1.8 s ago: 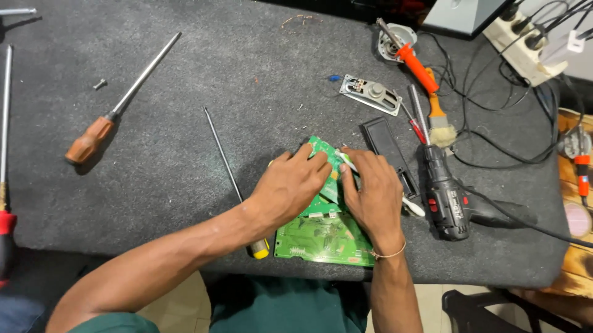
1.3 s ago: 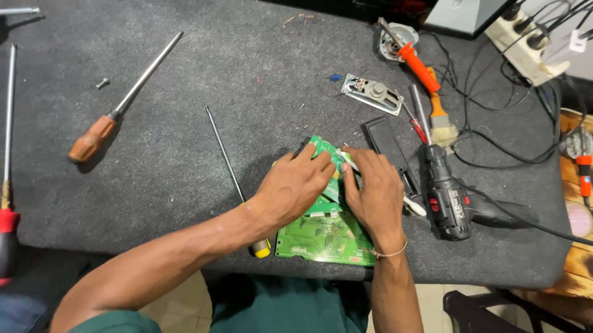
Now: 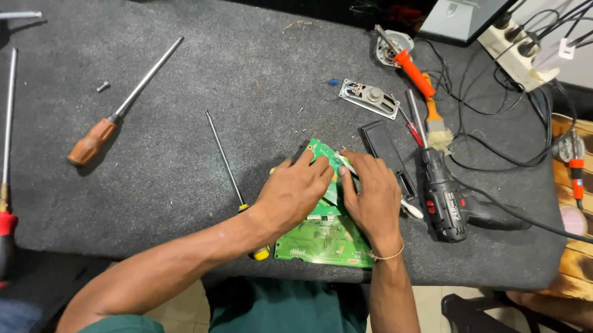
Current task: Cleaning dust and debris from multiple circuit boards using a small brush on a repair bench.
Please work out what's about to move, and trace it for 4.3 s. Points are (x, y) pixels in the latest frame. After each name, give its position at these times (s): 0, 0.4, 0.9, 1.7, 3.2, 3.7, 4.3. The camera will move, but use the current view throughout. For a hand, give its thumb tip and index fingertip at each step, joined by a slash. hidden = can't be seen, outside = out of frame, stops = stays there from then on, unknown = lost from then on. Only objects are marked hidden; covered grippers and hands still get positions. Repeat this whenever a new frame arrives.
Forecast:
green and white toothbrush: (351, 168) (350, 169) (351, 169) (353, 168) (345, 191) (361, 202) (348, 208)
narrow green circuit board: (335, 175) (335, 177) (335, 176) (336, 178) (343, 183) stops
black tweezers: hidden hidden hidden (309, 122) (308, 135) stops
left hand: (318, 176)/(322, 179) (320, 178)/(325, 177) (321, 175)/(325, 176) (312, 126)/(313, 124) (316, 136)/(309, 136) stops
right hand: (345, 167)/(339, 154) (342, 169)/(340, 156) (343, 167)/(340, 154) (347, 165)/(345, 151) (356, 239)/(339, 246) (384, 248)/(373, 259) (376, 250)/(361, 255)

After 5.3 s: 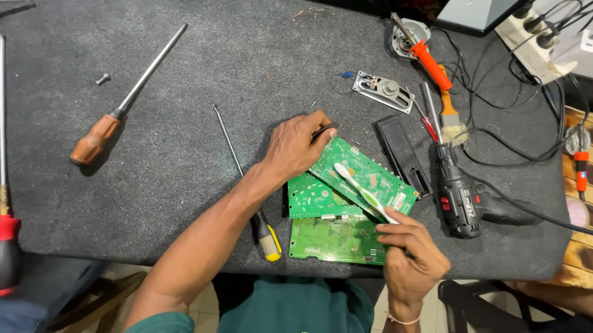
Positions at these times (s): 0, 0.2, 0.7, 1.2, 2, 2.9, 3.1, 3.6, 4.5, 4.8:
green and white toothbrush: (369, 197) (381, 192) (383, 193) (394, 193) (410, 194) (402, 187) (401, 185) (401, 184) (424, 176) (430, 176)
left hand: (333, 132)/(324, 132) (333, 131)/(323, 132) (333, 133)/(324, 132) (332, 132)/(324, 131) (333, 131)/(325, 132) (333, 132)/(324, 132) (334, 132)/(325, 132) (333, 132)/(326, 131) (338, 131)/(339, 131) (332, 124)/(333, 122)
right hand: (394, 248)/(377, 242) (401, 244)/(386, 234) (410, 243)/(392, 231) (419, 247)/(402, 232) (417, 227)/(406, 219) (414, 221)/(411, 201) (414, 219)/(409, 198) (409, 197)/(411, 185) (385, 190)/(395, 172) (385, 191)/(397, 173)

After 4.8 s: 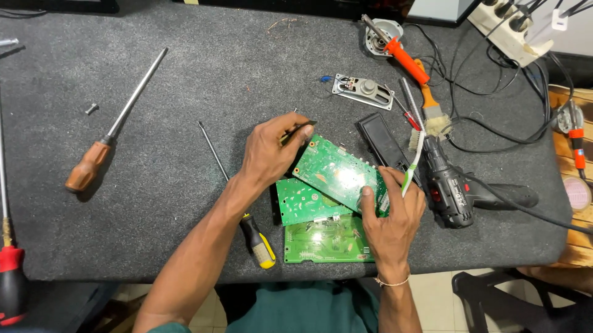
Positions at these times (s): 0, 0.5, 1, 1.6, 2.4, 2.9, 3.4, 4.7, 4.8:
black tweezers: (298, 129) (310, 144) (324, 158) (332, 170) (334, 170) (334, 168) (334, 169) (323, 155) (319, 149)
left hand: (309, 129)/(311, 127) (323, 144)/(324, 142) (331, 159)/(333, 155) (340, 171)/(339, 168) (341, 170)/(340, 169) (342, 169)/(340, 168) (340, 169)/(339, 169) (335, 157)/(335, 155) (330, 153)/(330, 155)
right hand: (369, 188)/(379, 171) (368, 188)/(377, 170) (366, 188)/(377, 170) (364, 190)/(374, 172) (352, 199)/(368, 172) (353, 197)/(370, 171) (353, 197)/(370, 171) (354, 197)/(370, 173) (360, 195)/(370, 173)

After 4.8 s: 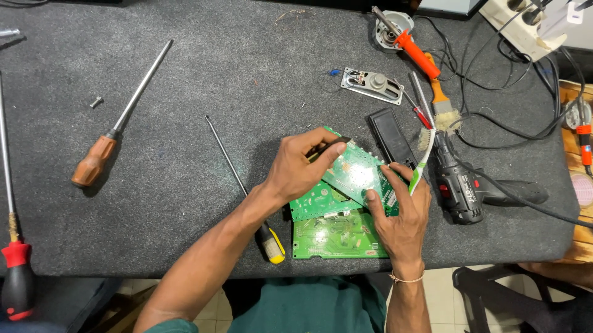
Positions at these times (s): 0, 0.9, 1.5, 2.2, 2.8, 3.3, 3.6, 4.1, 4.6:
green and white toothbrush: (421, 167) (438, 206) (374, 191) (370, 180) stops
black tweezers: (330, 144) (313, 127) (317, 134) stops
left hand: (342, 148)/(341, 151) (326, 128)/(322, 135) (329, 134)/(325, 138) stops
right hand: (371, 191)/(381, 169) (414, 224)/(389, 203) (376, 210)/(362, 197) (375, 200)/(367, 192) (373, 199)/(369, 188) (366, 199)/(367, 188) stops

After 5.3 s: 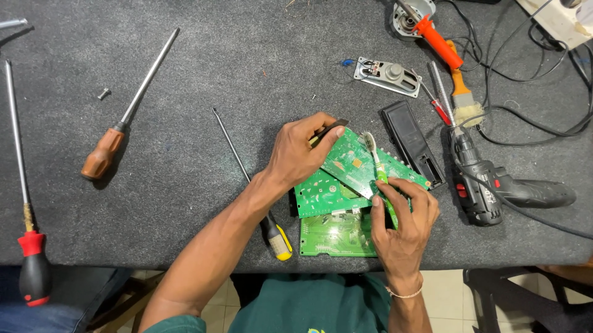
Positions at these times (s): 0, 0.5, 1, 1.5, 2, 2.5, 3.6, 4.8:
green and white toothbrush: (382, 176) (382, 176) (382, 176) (382, 176) (382, 177) (383, 178) (396, 194) (402, 199)
black tweezers: (330, 129) (330, 128) (329, 128) (329, 128) (330, 129) (327, 126) (340, 143) (357, 164)
left hand: (341, 129)/(336, 132) (341, 129)/(335, 132) (341, 129)/(335, 133) (341, 129)/(335, 132) (342, 129)/(336, 132) (340, 127)/(335, 134) (354, 145)/(352, 142) (374, 167)/(369, 169)
right hand: (378, 195)/(378, 185) (377, 195)/(378, 186) (377, 194)/(378, 185) (378, 195)/(378, 186) (383, 195)/(379, 184) (388, 198)/(382, 186) (404, 207)/(406, 194) (402, 208)/(401, 182)

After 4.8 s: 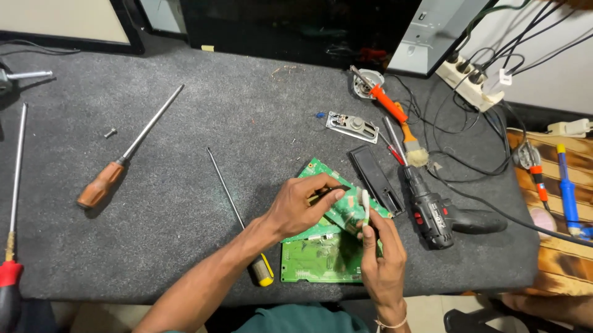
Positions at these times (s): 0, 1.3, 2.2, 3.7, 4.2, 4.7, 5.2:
green and white toothbrush: (367, 222) (373, 224) (398, 210) (404, 217) (391, 217) stops
black tweezers: (328, 191) (318, 177) (298, 165) (304, 165) (301, 164) hidden hidden
left hand: (342, 193)/(338, 196) (325, 178)/(319, 180) (305, 163)/(298, 169) (315, 165)/(305, 173) (310, 167)/(310, 162) (311, 170)/(314, 163) (313, 171)/(317, 162)
right hand: (367, 229)/(365, 208) (370, 226)/(381, 201) (400, 214)/(401, 201) (398, 223)/(401, 208) (377, 217)/(384, 204) (378, 215)/(384, 204) (381, 213)/(384, 202)

